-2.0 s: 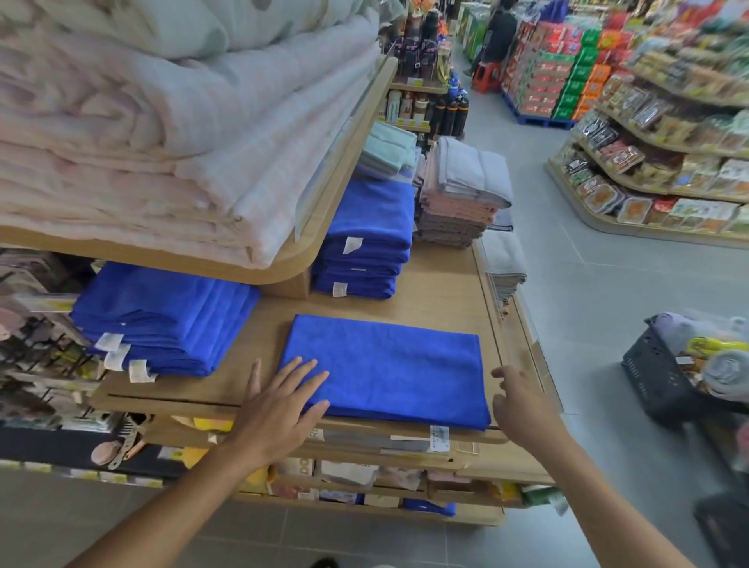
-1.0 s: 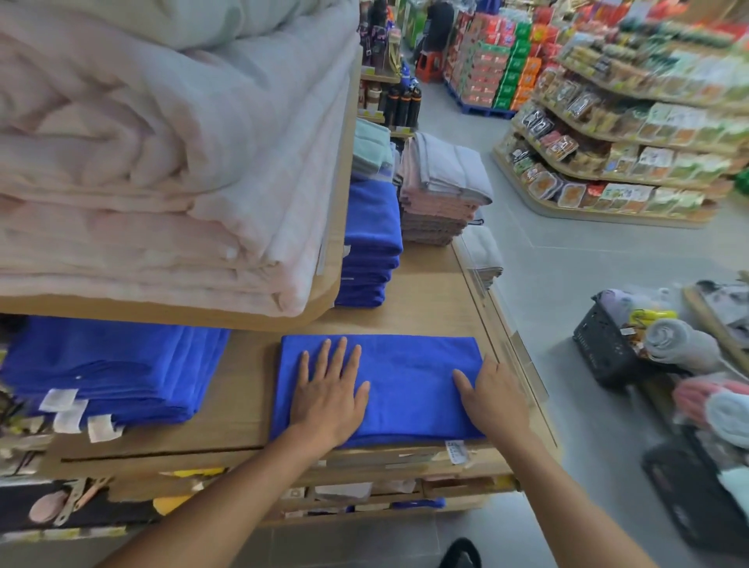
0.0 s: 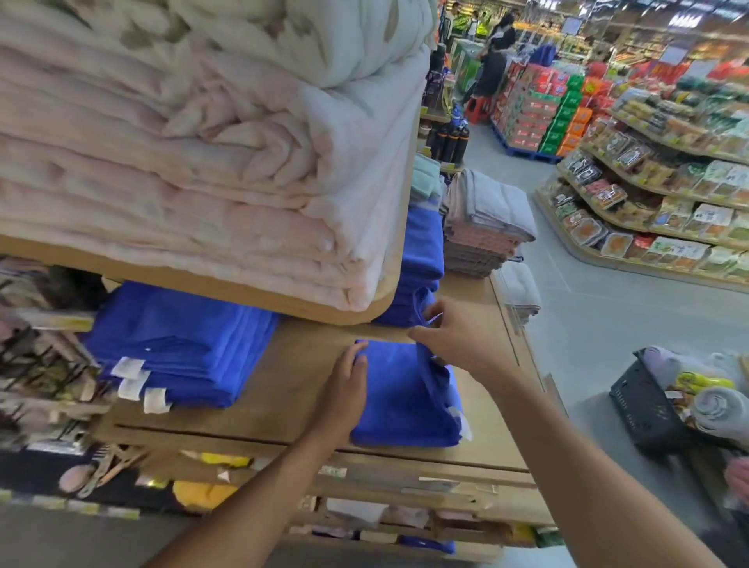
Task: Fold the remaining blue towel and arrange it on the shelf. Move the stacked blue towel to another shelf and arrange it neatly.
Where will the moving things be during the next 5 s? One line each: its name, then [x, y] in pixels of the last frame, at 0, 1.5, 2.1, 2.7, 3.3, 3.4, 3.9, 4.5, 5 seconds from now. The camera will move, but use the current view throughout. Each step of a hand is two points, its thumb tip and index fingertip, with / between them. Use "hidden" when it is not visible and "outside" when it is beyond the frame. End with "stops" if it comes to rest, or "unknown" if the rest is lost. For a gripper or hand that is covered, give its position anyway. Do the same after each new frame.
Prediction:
blue towel: [405, 394] [443, 255] [391, 245] [421, 293] [417, 293] [419, 294] [411, 287] [417, 285] [681, 328]
stack of blue towels: [418, 265] [418, 265] [418, 265] [418, 265] [418, 265] [418, 265] [447, 319] [449, 316] outside
left hand: [362, 358]/[372, 346] [419, 247]/[399, 227] [404, 239]/[380, 223] [416, 268]/[382, 271] [442, 272]/[433, 247] [436, 274]/[431, 246] [456, 265]/[407, 245] [443, 288]/[404, 247] outside/[689, 278]
right hand: [415, 333]/[427, 329] [483, 245]/[468, 241] [432, 261]/[415, 282] [490, 260]/[465, 272] [456, 277]/[457, 253] [456, 279]/[458, 263] [462, 276]/[426, 314] [460, 294]/[432, 305] [748, 359]/[687, 351]

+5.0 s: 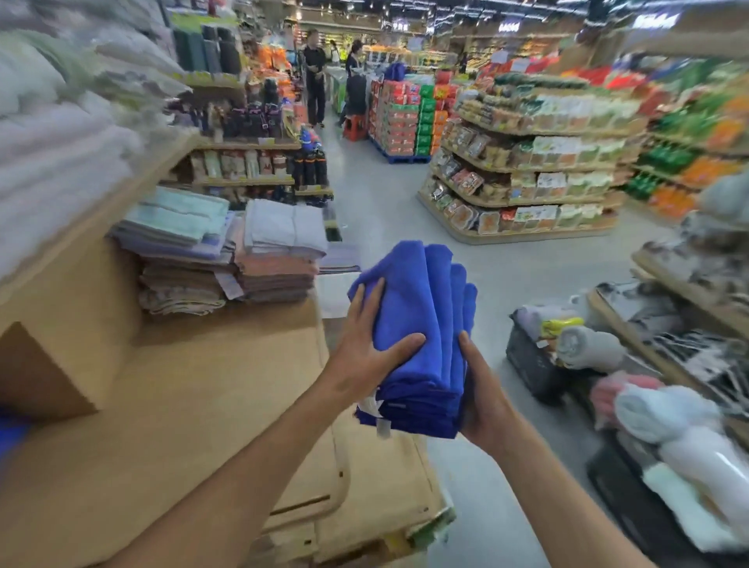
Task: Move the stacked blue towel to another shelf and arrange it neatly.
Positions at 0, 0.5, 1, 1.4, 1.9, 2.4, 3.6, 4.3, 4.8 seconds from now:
blue towel: [401, 319] [584, 426] [566, 351] [534, 286] [475, 229] [408, 198] [271, 147] [260, 143] [229, 166]
stack of blue towels: [426, 375] [617, 452] [586, 367] [550, 295] [488, 230] [419, 197] [268, 152] [245, 157] [228, 183]
left hand: [423, 336]/[385, 273] [641, 441]/[578, 379] [593, 349]/[548, 320] [551, 280]/[519, 264] [493, 218]/[461, 211] [420, 188]/[395, 184] [272, 149]/[255, 153] [249, 161]/[265, 172] [212, 175]/[235, 197]
right hand: [451, 333]/[425, 336] [632, 449]/[609, 435] [593, 363]/[586, 363] [558, 286]/[549, 296] [493, 225]/[484, 230] [423, 192]/[414, 201] [267, 154]/[253, 169] [227, 161]/[219, 188] [198, 204]/[222, 217]

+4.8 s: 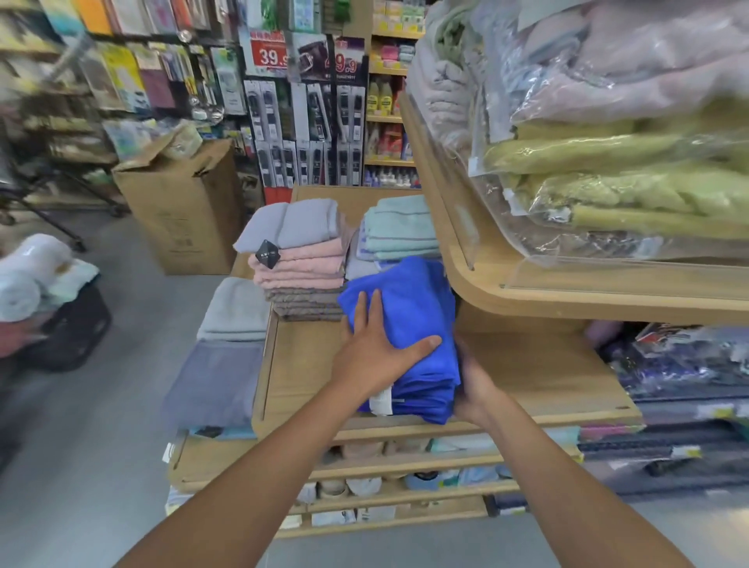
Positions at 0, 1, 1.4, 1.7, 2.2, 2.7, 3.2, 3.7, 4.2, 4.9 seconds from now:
blue towel: [400, 322] [430, 324] [432, 331] stops
stack of blue towels: [412, 369] [429, 381] [426, 374] [426, 374] [426, 374] hidden hidden hidden hidden hidden
left hand: [437, 338]/[375, 289] [380, 303]/[413, 324] [379, 298]/[364, 273] [421, 326]/[415, 299] [307, 368]/[320, 361] outside outside outside outside [100, 218]/[106, 216]
right hand: [446, 328]/[409, 345] [459, 344]/[447, 344] [486, 297]/[480, 301] [438, 337]/[446, 304] [383, 338]/[376, 327] outside/[116, 565] [23, 536]/[15, 536] outside [80, 295]/[81, 296] [186, 206]/[184, 203]

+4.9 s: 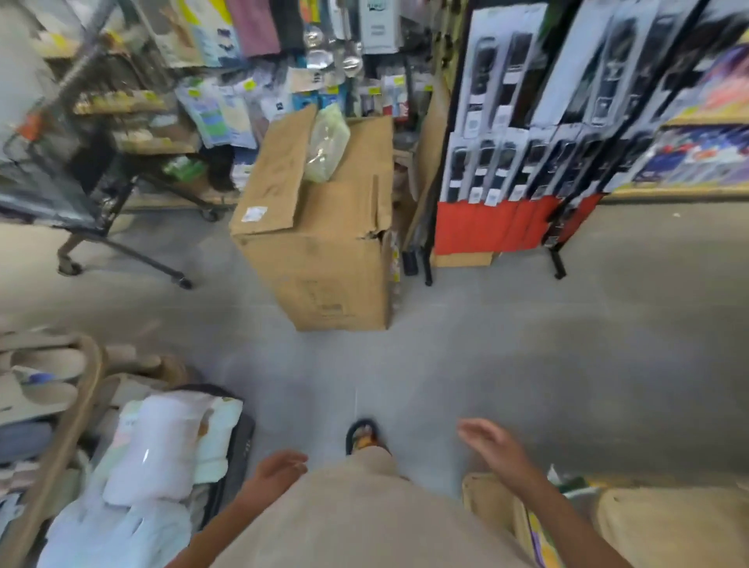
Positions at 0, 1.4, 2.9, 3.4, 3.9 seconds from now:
left hand: [294, 483]/[305, 476] outside outside outside unknown
right hand: [462, 442]/[459, 436] outside outside outside unknown

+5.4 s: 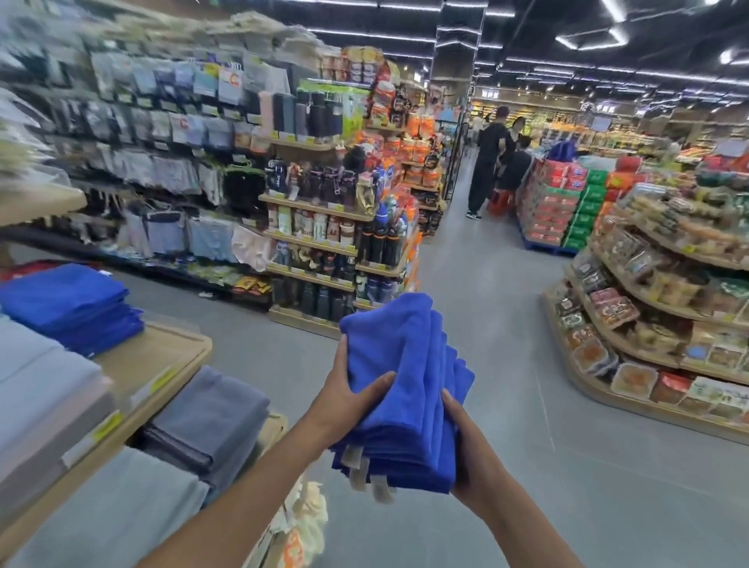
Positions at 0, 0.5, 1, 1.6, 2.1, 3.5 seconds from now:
stack of blue towels: [400, 396] [359, 289] [247, 258] [166, 246] [167, 261] [150, 296]
left hand: [396, 372]/[352, 323] [359, 272]/[317, 257] [245, 241]/[179, 249] [162, 229]/[113, 236] [168, 258]/[149, 282] [143, 291]/[110, 294]
right hand: [434, 390]/[410, 391] [376, 282]/[359, 292] [263, 247]/[247, 263] [163, 240]/[149, 262] [140, 254]/[131, 282] [60, 277]/[39, 287]

